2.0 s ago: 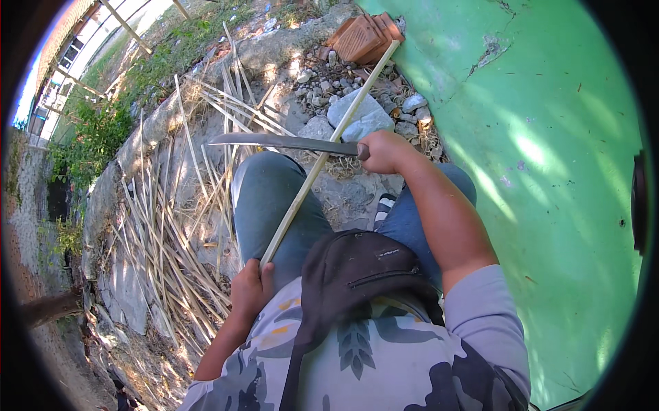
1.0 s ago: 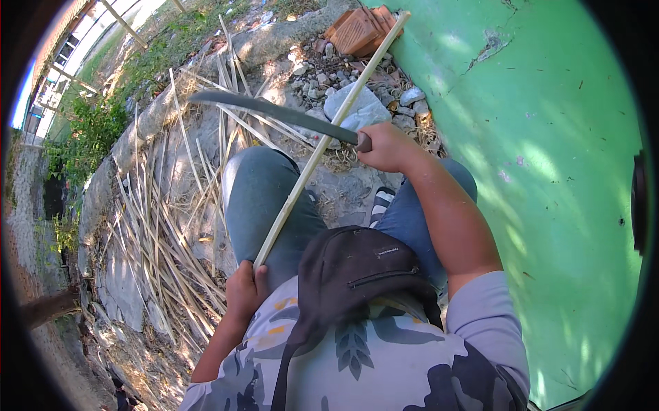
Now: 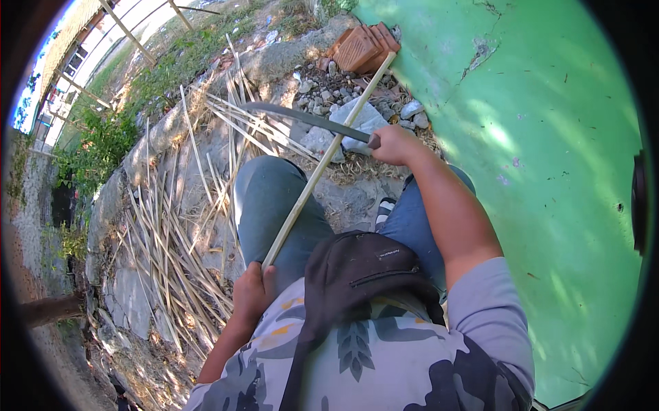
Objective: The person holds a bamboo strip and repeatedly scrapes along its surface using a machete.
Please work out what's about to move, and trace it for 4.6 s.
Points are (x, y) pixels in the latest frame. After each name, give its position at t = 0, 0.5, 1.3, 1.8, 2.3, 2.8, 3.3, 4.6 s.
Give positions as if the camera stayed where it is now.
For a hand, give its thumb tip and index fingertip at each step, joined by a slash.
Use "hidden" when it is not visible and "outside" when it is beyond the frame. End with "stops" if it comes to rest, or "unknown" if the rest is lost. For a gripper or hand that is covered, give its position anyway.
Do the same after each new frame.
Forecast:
machete with long dark blade: (317, 121) (324, 110) (299, 142) (310, 104) (340, 76) (308, 126) (290, 146) (286, 174)
long pale bamboo strip: (325, 160) (331, 159) (336, 148) (337, 142) (330, 149) (328, 144) stops
right hand: (374, 154)/(373, 148) (378, 150)/(379, 145) (375, 150)/(375, 142) (373, 146)/(376, 140) (380, 129)/(389, 123) (372, 147)/(382, 136) (356, 156)/(362, 148) (356, 169)/(356, 159)

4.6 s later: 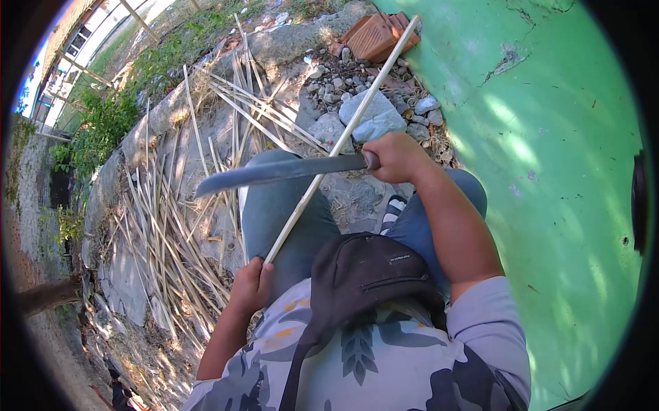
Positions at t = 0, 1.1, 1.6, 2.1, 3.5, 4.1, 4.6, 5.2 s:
machete with long dark blade: (297, 169) (296, 157) (296, 152) (299, 154) (306, 147) (325, 110) (314, 129) (308, 132)
long pale bamboo strip: (342, 141) (329, 139) (329, 138) (331, 139) (333, 143) (338, 151) (335, 144) (333, 142)
right hand: (372, 168)/(373, 158) (374, 169)/(373, 164) (374, 171)/(371, 164) (375, 165)/(378, 160) (380, 164)/(377, 159) (383, 158)/(381, 152) (381, 165)/(377, 159) (379, 165)/(376, 158)

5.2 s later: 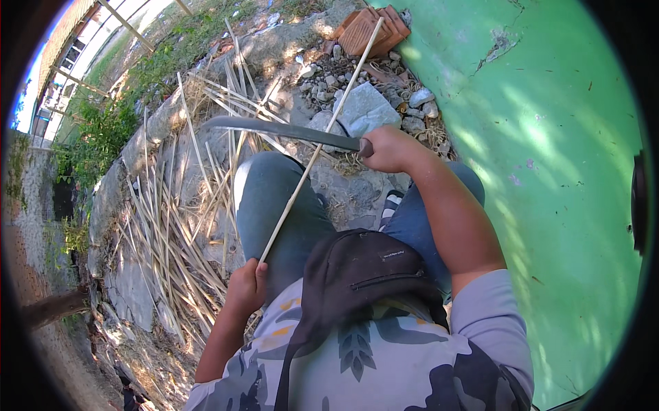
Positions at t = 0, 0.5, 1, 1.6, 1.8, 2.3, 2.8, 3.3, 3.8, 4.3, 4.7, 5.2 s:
machete with long dark blade: (297, 132) (292, 130) (301, 120) (291, 148) (330, 84) (342, 64) (304, 127) (300, 140) (297, 150) (290, 156) (288, 166) (306, 141)
long pale bamboo strip: (322, 140) (315, 143) (318, 138) (322, 135) (322, 137) (326, 131) (328, 128) (332, 129) (331, 136) (324, 141) (323, 142) (330, 143)
right hand: (370, 160)/(367, 154) (364, 165)/(358, 156) (372, 153)/(368, 147) (369, 160)/(371, 152) (380, 137)/(382, 131) (384, 122)/(395, 116) (373, 148)/(379, 138) (374, 146)/(378, 139) (370, 160)/(370, 151) (367, 168)/(368, 161) (366, 170)/(364, 163) (382, 156)/(382, 150)

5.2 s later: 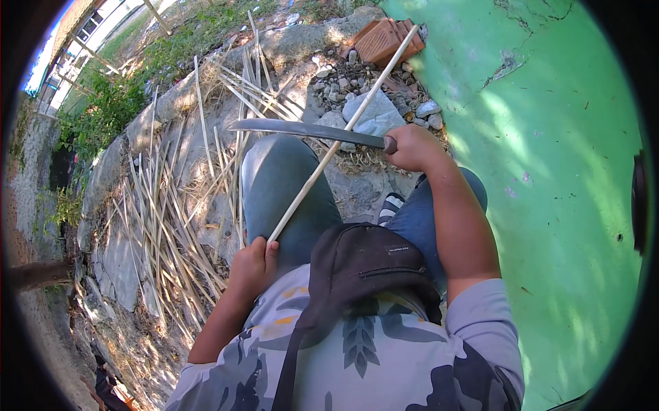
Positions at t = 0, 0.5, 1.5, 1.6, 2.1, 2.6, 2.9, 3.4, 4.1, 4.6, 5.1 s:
machete with long dark blade: (321, 132) (333, 111) (351, 84) (353, 85) (351, 87) (337, 98) (305, 151) (324, 114) (314, 136) (308, 139) (300, 155)
right hand: (390, 154)/(391, 148) (397, 149)/(394, 142) (392, 141)/(396, 136) (393, 141)/(397, 136) (393, 141)/(398, 136) (384, 146)/(385, 142) (376, 159)/(377, 156) (384, 153)/(384, 145) (385, 157)/(385, 150) (377, 162)/(378, 157) (374, 169)/(375, 164)

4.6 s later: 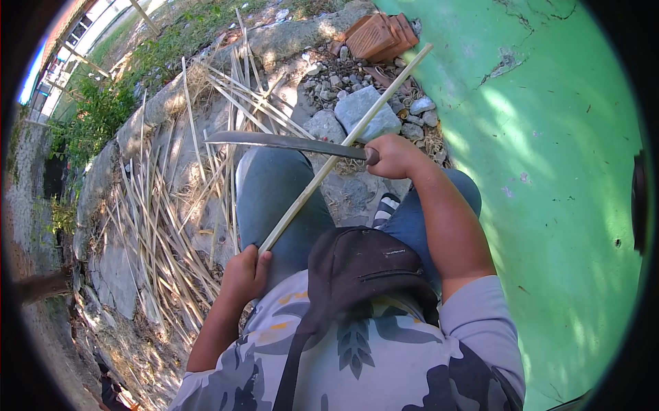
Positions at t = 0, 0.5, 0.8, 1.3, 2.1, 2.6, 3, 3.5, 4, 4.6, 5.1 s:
machete with long dark blade: (301, 144) (294, 161) (351, 88) (348, 95) (350, 87) (335, 101) (316, 126) (338, 102) (327, 111) (315, 128) (311, 129)
right hand: (372, 166)/(374, 161) (370, 174)/(371, 168) (384, 146)/(386, 143) (384, 150)/(384, 144) (388, 144)/(391, 143) (379, 154)/(385, 149) (378, 166)/(378, 160) (382, 155)/(388, 149) (378, 159)/(383, 151) (375, 169)/(375, 161) (374, 167)/(371, 159)

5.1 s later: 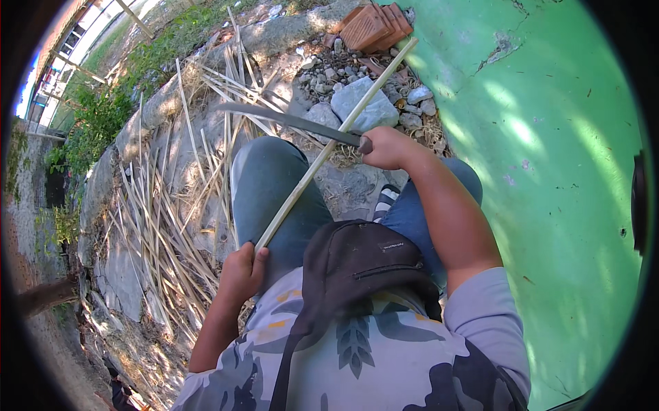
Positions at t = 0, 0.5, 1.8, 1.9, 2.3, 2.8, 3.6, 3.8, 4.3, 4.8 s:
machete with long dark blade: (303, 123) (307, 114) (286, 131) (283, 126) (284, 128) (283, 118) (300, 101) (284, 123) (313, 101) (322, 87)
long pale bamboo strip: (333, 144) (332, 143) (326, 134) (326, 130) (330, 127) (327, 130) (335, 128) (329, 129) (331, 135) (329, 140)
right hand: (368, 158)/(366, 150) (367, 156)/(365, 151) (360, 159)/(361, 155) (358, 163)/(358, 158) (359, 159)/(357, 154) (359, 156)/(357, 149) (364, 149)/(364, 142) (362, 149)/(361, 142) (371, 142)/(369, 136) (372, 137)/(370, 130)

